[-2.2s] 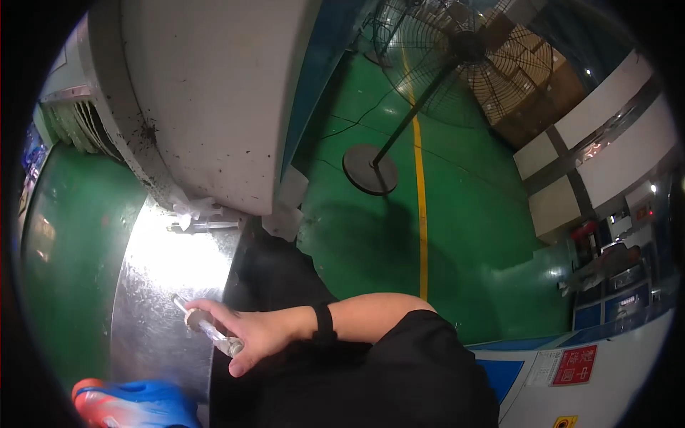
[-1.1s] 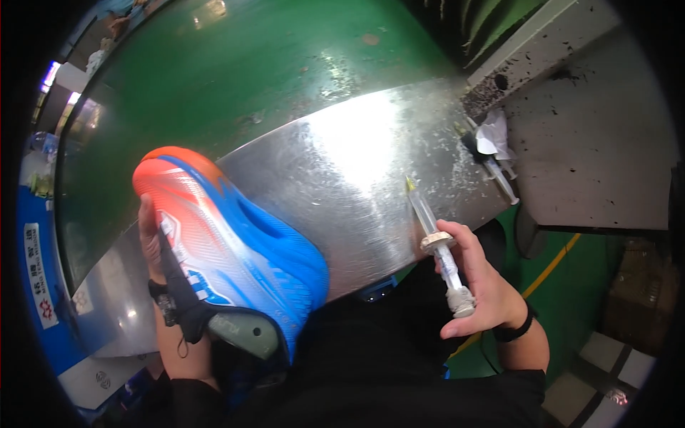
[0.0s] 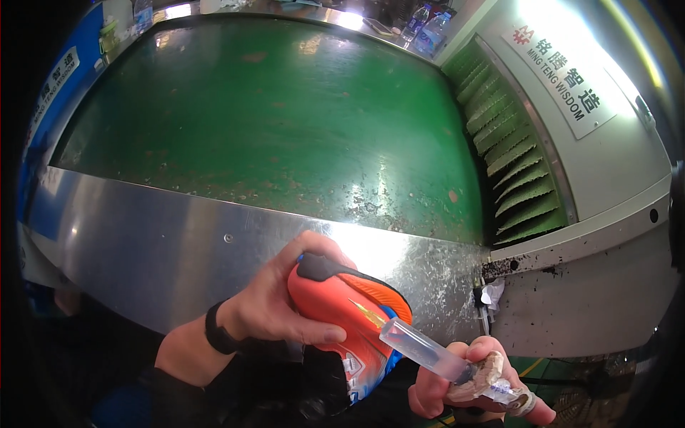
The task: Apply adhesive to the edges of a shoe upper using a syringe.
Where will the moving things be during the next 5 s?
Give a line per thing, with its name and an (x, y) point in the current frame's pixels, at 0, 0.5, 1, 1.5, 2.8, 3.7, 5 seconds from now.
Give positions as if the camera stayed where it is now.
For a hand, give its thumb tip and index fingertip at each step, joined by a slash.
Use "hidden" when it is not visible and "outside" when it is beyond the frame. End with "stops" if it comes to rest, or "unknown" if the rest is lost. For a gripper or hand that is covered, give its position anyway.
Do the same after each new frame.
orange and blue sneaker: (348, 321) (349, 326) (346, 325) (349, 317) (335, 308) (325, 307) (281, 315)
clear syringe with taped grip: (466, 372) (449, 362) (451, 359) (460, 360) (443, 357) (434, 374) (430, 383)
left hand: (336, 345)/(338, 263) (336, 353)/(338, 270) (334, 348)/(333, 265) (333, 337)/(328, 254) (317, 293)/(303, 222) (286, 245)/(304, 225) (241, 208)/(257, 212)
right hand: (555, 397)/(484, 337) (552, 406)/(465, 335) (557, 386)/(468, 338) (557, 389)/(470, 337) (526, 390)/(453, 342) (515, 407)/(438, 364) (499, 410)/(433, 377)

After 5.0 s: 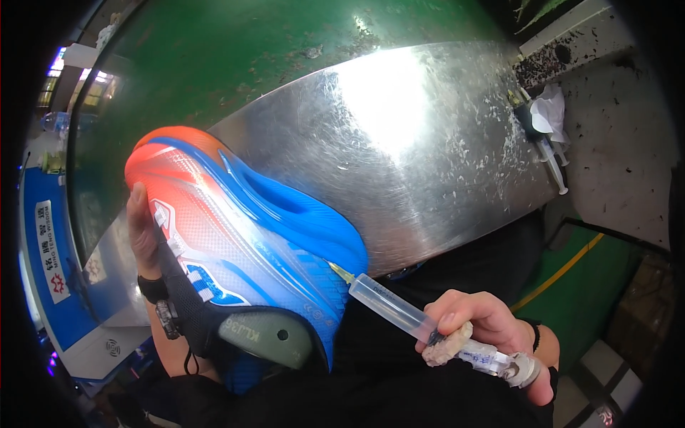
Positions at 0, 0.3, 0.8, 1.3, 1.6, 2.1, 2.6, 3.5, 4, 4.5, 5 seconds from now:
orange and blue sneaker: (244, 251) (237, 261) (228, 252) (230, 251) (241, 250) (251, 244) (261, 247) (281, 258) (295, 253) (312, 238) (315, 231)
clear syringe with taped grip: (433, 334) (442, 329) (416, 316) (386, 311) (389, 303) (365, 327) (368, 390) (477, 416) (493, 407) (488, 398) (456, 388)
left hand: (131, 188)/(157, 172) (131, 209)/(153, 196) (145, 269)/(159, 249) (174, 313)/(177, 285) (196, 338)/(198, 297) (231, 360)/(252, 303) (267, 364)/(294, 308) (347, 340)/(383, 291) (371, 305)/(404, 273) (378, 292)/(407, 240) (376, 280)/(406, 237)
right hand: (557, 397)/(440, 323) (561, 390)/(448, 315) (513, 403)/(416, 302) (459, 416)/(389, 297) (455, 417)/(391, 287) outside/(369, 309) outside/(369, 371) outside/(482, 414) outside/(500, 407) outside/(494, 400) outside/(454, 408)

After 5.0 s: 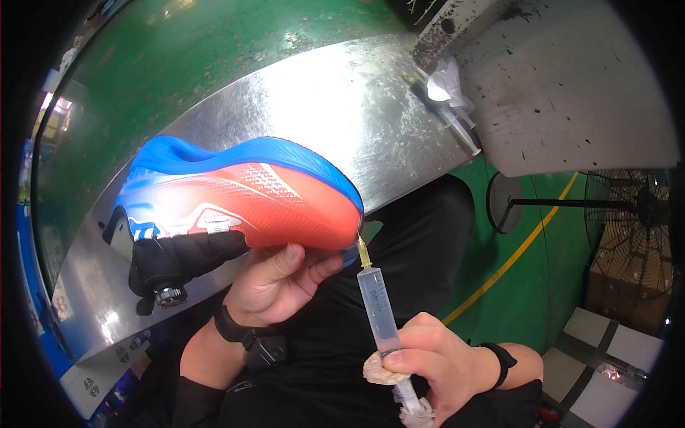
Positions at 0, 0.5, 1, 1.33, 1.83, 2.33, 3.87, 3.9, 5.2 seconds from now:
orange and blue sneaker: (230, 209) (225, 205) (215, 204) (210, 202) (201, 203) (192, 236) (121, 71) (120, 73) (126, 79)
clear syringe with taped grip: (387, 348) (363, 342) (351, 335) (347, 333) (332, 353) (371, 236) (395, 197) (393, 196) (398, 190)
left hand: (286, 247)/(314, 210) (267, 250)/(313, 220) (252, 250)/(313, 223) (249, 249)/(312, 224) (216, 249)/(277, 224) outside/(432, 26) (104, 126)/(116, 119) (101, 134)/(112, 128) (200, 169)/(207, 170)
right hand: outside/(382, 364) (352, 414)/(351, 361) (347, 384)/(339, 356) (345, 378)/(334, 356) (350, 394)/(346, 381) (356, 314)/(378, 253) (373, 288)/(388, 201) (373, 288)/(389, 198) (381, 277)/(400, 169)

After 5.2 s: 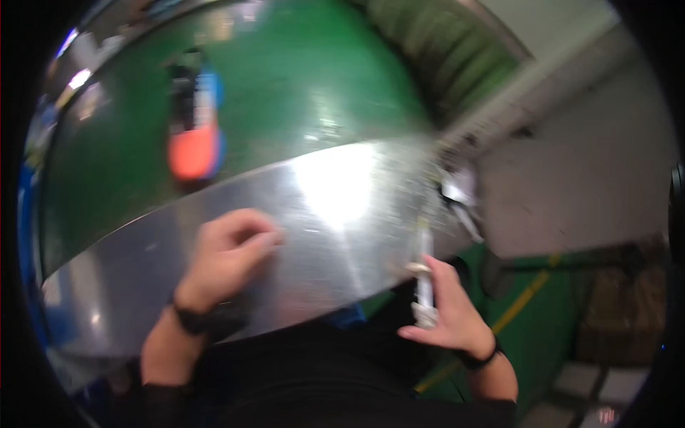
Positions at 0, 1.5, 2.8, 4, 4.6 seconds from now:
clear syringe with taped grip: (424, 273) (269, 258) (272, 244) (276, 241) (258, 242)
left hand: (271, 236)/(276, 237) (252, 235)/(268, 236) (257, 228)/(273, 225) (260, 221)/(275, 221) (241, 218)/(253, 219)

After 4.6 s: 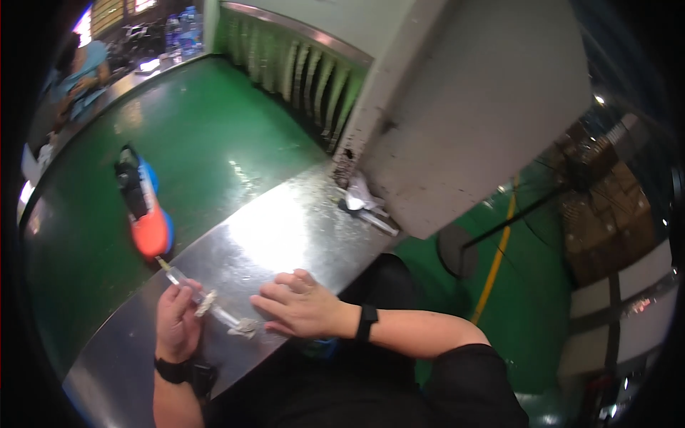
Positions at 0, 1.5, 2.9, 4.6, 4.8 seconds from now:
clear syringe with taped grip: (203, 301) (225, 299) (202, 306) hidden hidden
left hand: (184, 286)/(194, 284) (206, 280)/(219, 280) (179, 287)/(193, 291) unknown
right hand: (272, 327)/(259, 299) (280, 319)/(269, 287) (295, 304)/(305, 300) (557, 288)/(579, 271) (554, 289)/(563, 283)

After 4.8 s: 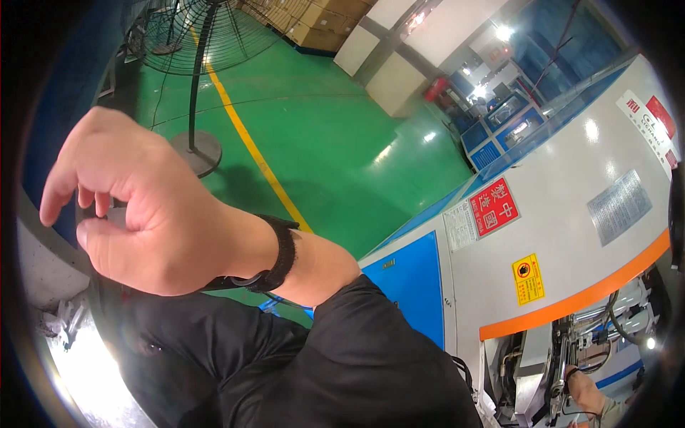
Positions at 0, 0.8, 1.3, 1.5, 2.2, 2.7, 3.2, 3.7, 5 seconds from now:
right hand: (92, 230)/(72, 228) (293, 330)/(294, 328) (317, 343)/(302, 335) (324, 343)/(301, 335) (327, 340)/(304, 336) (328, 333)/(314, 338) (326, 335)/(305, 341) (326, 332)/(308, 340) (287, 310)/(286, 311)

